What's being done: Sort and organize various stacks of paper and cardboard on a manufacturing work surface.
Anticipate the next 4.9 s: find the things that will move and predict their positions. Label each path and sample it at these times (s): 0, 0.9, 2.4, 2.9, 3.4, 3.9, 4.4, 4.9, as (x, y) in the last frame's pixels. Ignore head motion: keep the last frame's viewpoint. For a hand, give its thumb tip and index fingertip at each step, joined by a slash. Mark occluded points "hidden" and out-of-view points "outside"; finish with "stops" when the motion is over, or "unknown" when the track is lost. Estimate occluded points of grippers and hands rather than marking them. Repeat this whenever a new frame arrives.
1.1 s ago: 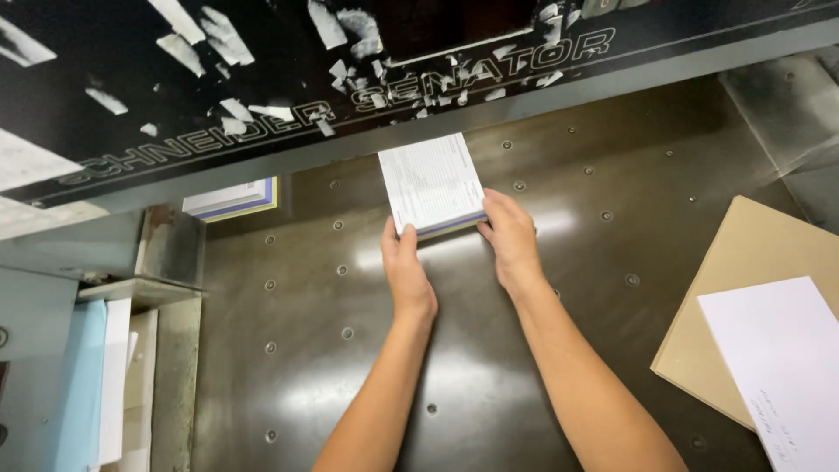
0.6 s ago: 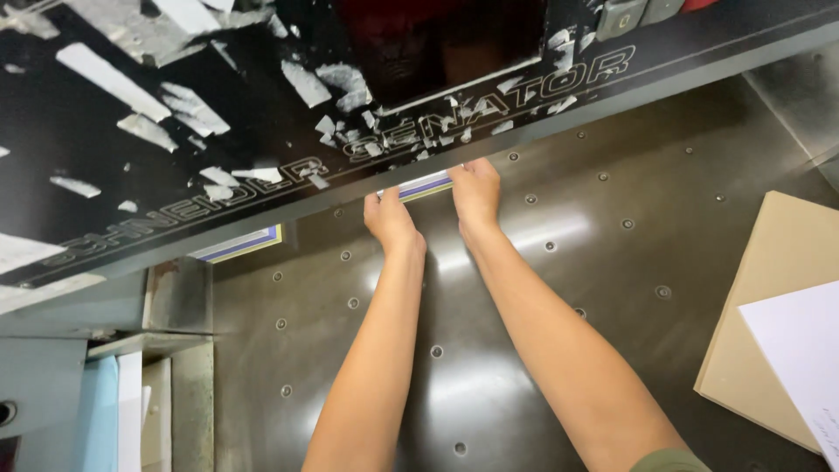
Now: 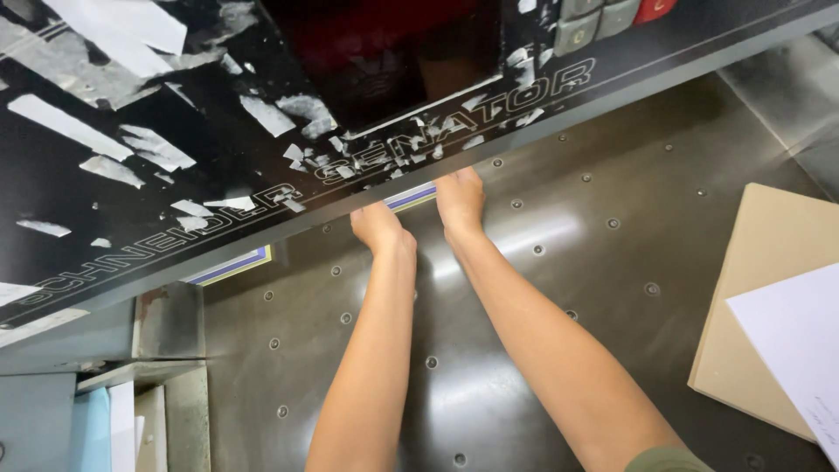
stack of white printed forms with purple and yellow layers: (409, 195) (398, 170) (354, 164) (390, 164) (401, 166) (357, 171) (359, 163) (416, 181)
left hand: (367, 184)/(370, 179) (413, 202)/(398, 191) (352, 198)/(362, 188) (392, 198)/(401, 192) (402, 203)/(408, 196) (348, 201)/(360, 191) (352, 196)/(360, 189) (419, 215)/(420, 208)
right hand: (442, 163)/(446, 162) outside outside outside outside outside outside outside

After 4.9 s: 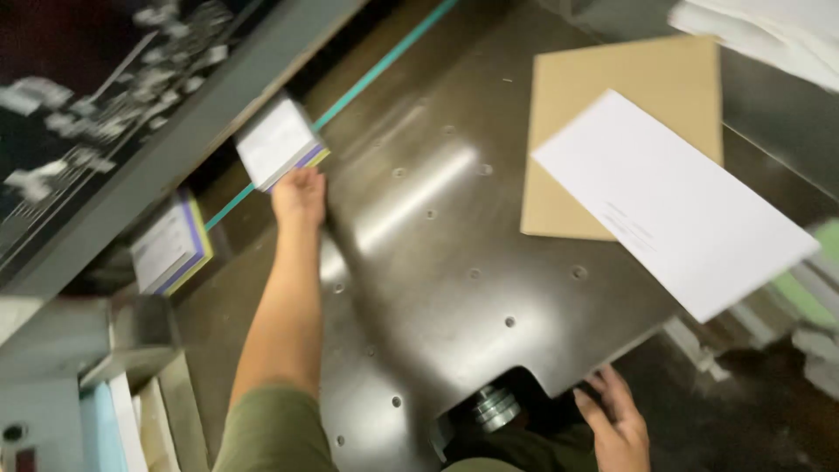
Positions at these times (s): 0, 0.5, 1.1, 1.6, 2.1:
right hand: (585, 390)/(600, 360) (601, 381)/(615, 351) (626, 347)/(629, 327) (635, 340)/(631, 324) (632, 337)/(629, 321)

